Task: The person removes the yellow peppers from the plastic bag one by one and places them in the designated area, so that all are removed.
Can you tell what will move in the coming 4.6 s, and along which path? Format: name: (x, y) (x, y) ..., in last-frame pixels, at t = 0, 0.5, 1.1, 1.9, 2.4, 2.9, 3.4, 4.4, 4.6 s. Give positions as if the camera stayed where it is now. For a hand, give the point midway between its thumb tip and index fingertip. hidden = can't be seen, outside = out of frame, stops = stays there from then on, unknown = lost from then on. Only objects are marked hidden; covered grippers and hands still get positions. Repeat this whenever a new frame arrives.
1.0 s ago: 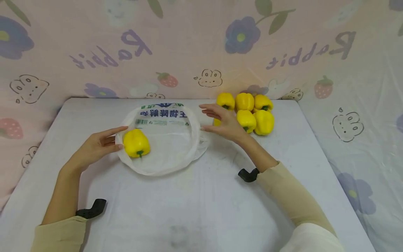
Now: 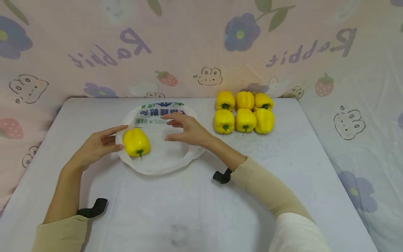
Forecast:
yellow bell pepper: (136, 142) (136, 142) (136, 142) (137, 144) (140, 140) (153, 131) (167, 127) (196, 126) (202, 127)
right hand: (164, 128) (148, 133) (135, 136) (134, 139) (138, 136) (152, 127) (167, 122) (198, 123) (204, 124)

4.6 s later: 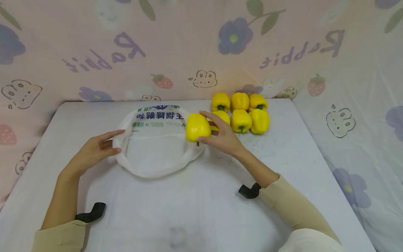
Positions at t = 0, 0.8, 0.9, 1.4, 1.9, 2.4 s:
yellow bell pepper: (198, 128) (224, 135) (225, 135) (230, 141) stops
right hand: (200, 125) (227, 132) (229, 133) (233, 139) stops

